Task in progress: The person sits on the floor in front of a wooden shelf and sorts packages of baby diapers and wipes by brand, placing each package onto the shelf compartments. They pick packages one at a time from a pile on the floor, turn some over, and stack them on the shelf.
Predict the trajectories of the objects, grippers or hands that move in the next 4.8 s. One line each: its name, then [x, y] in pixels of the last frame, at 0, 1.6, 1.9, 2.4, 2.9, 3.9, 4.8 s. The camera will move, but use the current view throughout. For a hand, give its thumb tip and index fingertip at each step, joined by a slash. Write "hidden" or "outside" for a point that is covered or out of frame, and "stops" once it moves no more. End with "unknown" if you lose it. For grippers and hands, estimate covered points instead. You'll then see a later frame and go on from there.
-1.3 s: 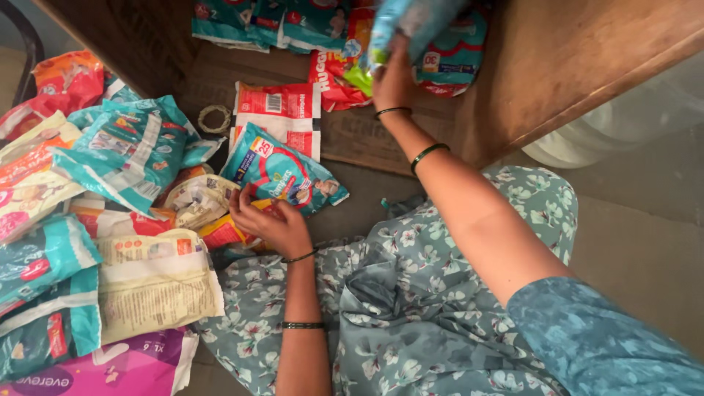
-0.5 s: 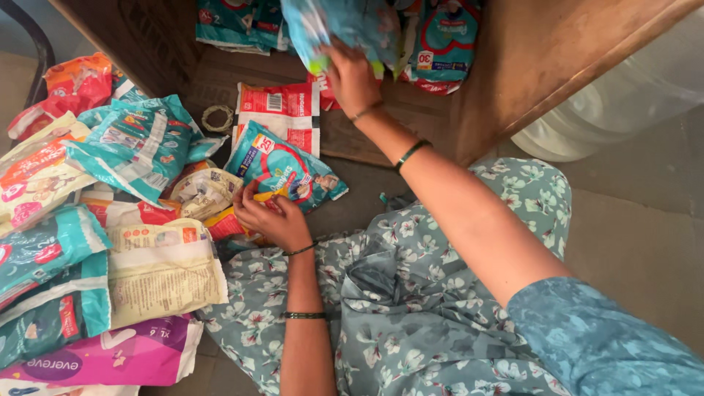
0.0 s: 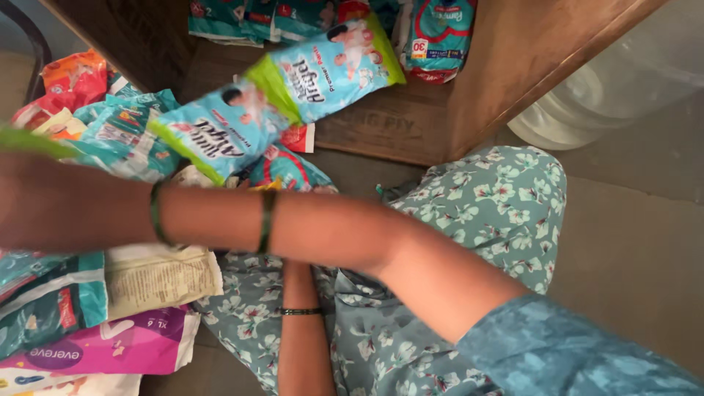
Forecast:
blue and green Little Angel diaper pack strip: [275, 97] hidden [36, 250] [98, 166] stops
large red Huggies pack: [352, 13] [352, 13] [352, 13] [338, 59] [336, 64] outside [58, 242]
teal Pampers pack marked 30: [440, 35] [440, 35] [440, 35] [440, 35] [440, 35] [440, 35] [448, 16]
left hand: [287, 199]/[268, 184] [285, 189]/[267, 176] [287, 185]/[273, 172] [284, 191]/[280, 175] [286, 189]/[283, 175] [26, 213]/outside [349, 178]/[341, 163]

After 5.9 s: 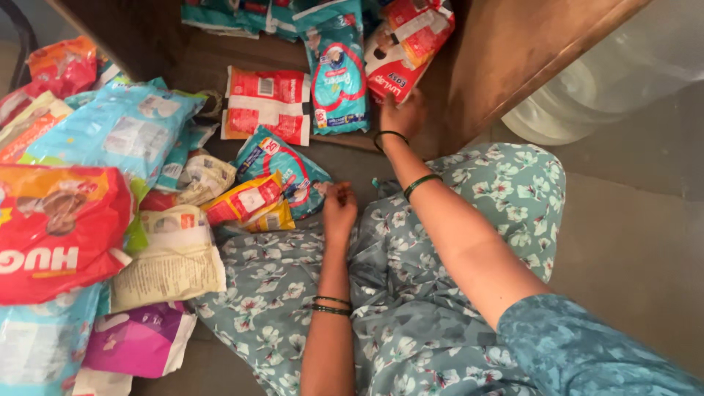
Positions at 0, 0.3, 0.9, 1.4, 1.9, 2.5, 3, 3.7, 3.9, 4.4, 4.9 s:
teal Pampers pack marked 30: [336, 72] [336, 72] [336, 72] [315, 77] [370, 69] [259, 45] [45, 349] [60, 339] [42, 354] [102, 265] [102, 265]
white, yellow and red LuvLap pack: [396, 64] [394, 67] [386, 66] [369, 107] [394, 113] [310, 57] [40, 210] [83, 215] [64, 226] [190, 260] [190, 260]
orange and red diaper pack with baby picture: [420, 24] [419, 25] [413, 26] [403, 67] [418, 76] [238, 163] outside outside outside [44, 314] [44, 314]
bunch of small teal Pampers packs: [269, 17] [269, 17] [269, 17] [269, 17] [269, 17] [269, 17] [269, 17] [269, 17] [269, 17] [269, 17] outside
left hand: [353, 186]/[351, 174] [365, 205]/[364, 193] [340, 165]/[327, 146] [327, 135]/[303, 111] [353, 130]/[348, 87] [302, 147]/[267, 112] [147, 252]/[125, 257] [160, 238]/[115, 301] [175, 230]/[131, 287] [311, 111]/[306, 101] [285, 137]/[282, 130]
right hand: [381, 83]/[408, 76] [382, 78]/[381, 92] [371, 87]/[370, 89] [357, 146]/[358, 145] [373, 125]/[375, 130] [318, 120]/[325, 109] [172, 239]/[154, 225] [134, 253]/[61, 223] [130, 249]/[47, 226] [283, 74]/[280, 45] [274, 42]/outside

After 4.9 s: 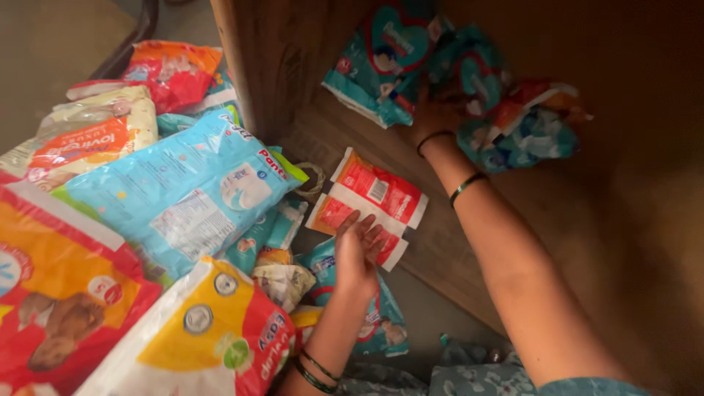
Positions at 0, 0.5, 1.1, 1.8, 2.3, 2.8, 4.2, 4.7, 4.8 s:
bunch of small teal Pampers packs: [456, 72] [480, 104] [402, 195] [419, 208] [407, 197] [383, 197] [389, 198] [391, 193] [399, 195]
teal Pampers pack marked 32: [482, 75] [504, 98] [459, 210] [479, 248] [469, 292] [450, 307] stops
small red and orange Huggies pack: [515, 108] [515, 108] [515, 108] [518, 175] [485, 210] [465, 229] stops
small red Huggies pack: [550, 97] [550, 97] [550, 97] [550, 97] [550, 97] [550, 97] [553, 175] [542, 230] [544, 230]
teal and blue Pampers pack marked 17: [523, 141] [523, 141] [523, 141] [523, 141] [523, 141] [482, 182] [488, 178] stops
left hand: [361, 228]/[357, 212] [376, 222]/[373, 206] [404, 232]/[381, 213] [410, 248]/[378, 205] [396, 238]/[355, 202] [379, 234]/[325, 212] [380, 238]/[338, 208] [383, 225]/[340, 199] [389, 225]/[352, 195]
right hand: [393, 125]/[424, 66] [493, 109]/[505, 82] [439, 270]/[458, 218] [509, 171]/[549, 152] [479, 227]/[477, 207] [512, 184]/[515, 159] [530, 217]/[554, 190] [512, 237]/[545, 219] [501, 235]/[540, 210]

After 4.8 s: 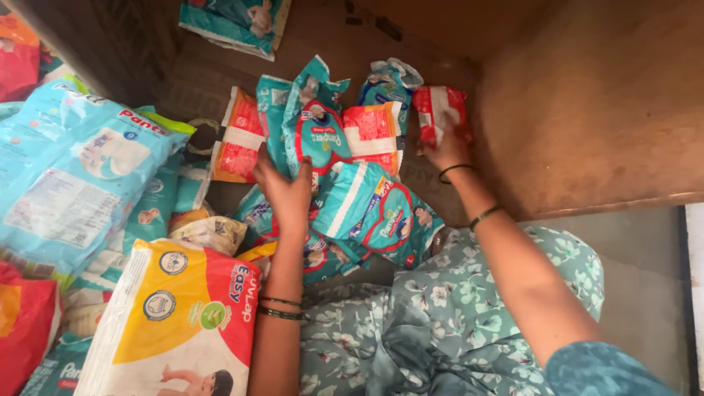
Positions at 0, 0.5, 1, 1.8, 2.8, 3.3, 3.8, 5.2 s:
bunch of small teal Pampers packs: [303, 123] [308, 123] [306, 124] [284, 113] [258, 101] [257, 105] [240, 95] [303, 14]
small red Huggies pack: [441, 114] [432, 123] [425, 145] [428, 151] stops
teal Pampers XL pack: [234, 24] [234, 24] [234, 24] [234, 24] outside outside outside outside
left hand: [308, 159]/[261, 141] [315, 161]/[258, 139] [320, 152]/[276, 128] [343, 156]/[288, 127] [352, 156]/[298, 124] [350, 154]/[297, 122] [331, 141]/[283, 118] [306, 172]/[288, 155]
right hand: [418, 138]/[443, 102] [429, 155]/[440, 130] [411, 174]/[422, 140] [364, 38]/[367, 18] outside outside unknown

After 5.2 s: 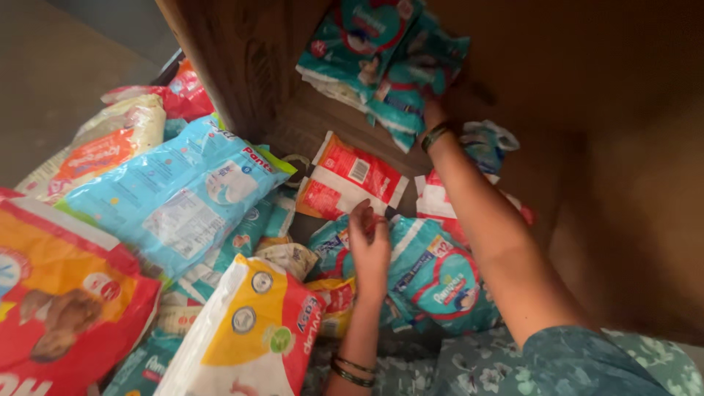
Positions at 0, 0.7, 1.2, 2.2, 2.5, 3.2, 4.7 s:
bunch of small teal Pampers packs: [416, 86] [420, 129] stops
teal Pampers pack marked 32: [442, 275] [452, 285] [465, 300] outside [627, 370] [511, 302] [431, 74]
left hand: [381, 221]/[367, 201] [415, 253]/[382, 220] [419, 249]/[416, 240] [646, 308]/[646, 279] [575, 186]/[539, 163] [462, 257]/[429, 226] [403, 252]/[396, 233]
right hand: [422, 59]/[405, 60] [444, 223]/[451, 191] [447, 274]/[449, 238] [517, 318]/[513, 237] [510, 323]/[506, 248] [493, 290]/[472, 251] [476, 190]/[501, 164]

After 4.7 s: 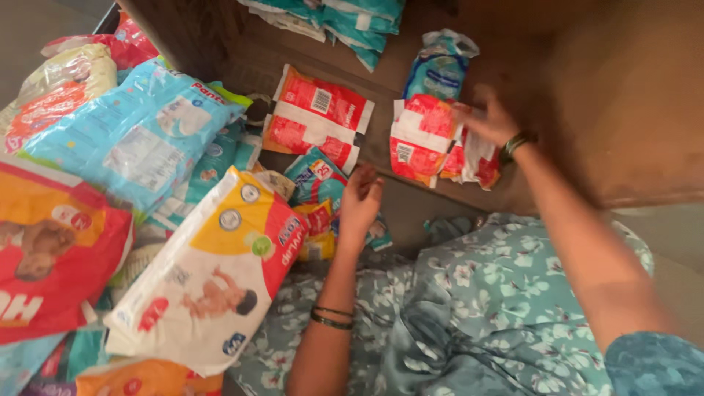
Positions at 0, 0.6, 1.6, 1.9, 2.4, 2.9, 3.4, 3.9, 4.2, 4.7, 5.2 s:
small red and orange Huggies pack: [422, 137] [415, 130] [409, 174] [408, 173] [361, 172] [360, 170] [357, 169] [344, 189] [353, 217] [330, 123] [351, 125]
small red Huggies pack: [475, 156] [456, 184] [430, 166] [433, 182] [377, 177] [373, 176] [372, 176] hidden hidden hidden [365, 126]
teal and blue Pampers pack marked 17: [440, 66] [440, 66] [440, 66] [440, 66] [428, 81] [445, 77] [543, 113] [408, 151] [412, 198] [422, 85] outside
left hand: [380, 181]/[372, 165] [409, 173]/[389, 134] [371, 153]/[381, 139] [381, 156]/[383, 141] [346, 169]/[345, 154] [348, 175]/[341, 160] [346, 169]/[341, 155] [346, 184]/[351, 167] [375, 222]/[364, 180] [331, 116]/[320, 105] [333, 131]/[322, 125]
right hand: [446, 110]/[470, 81] [428, 168]/[462, 127] [410, 154]/[414, 116] [403, 149]/[410, 114] [431, 70]/[449, 64] [449, 64]/[447, 59] [463, 149]/[446, 141] [420, 146]/[409, 132] [431, 160]/[423, 107] [475, 59]/[463, 37] outside

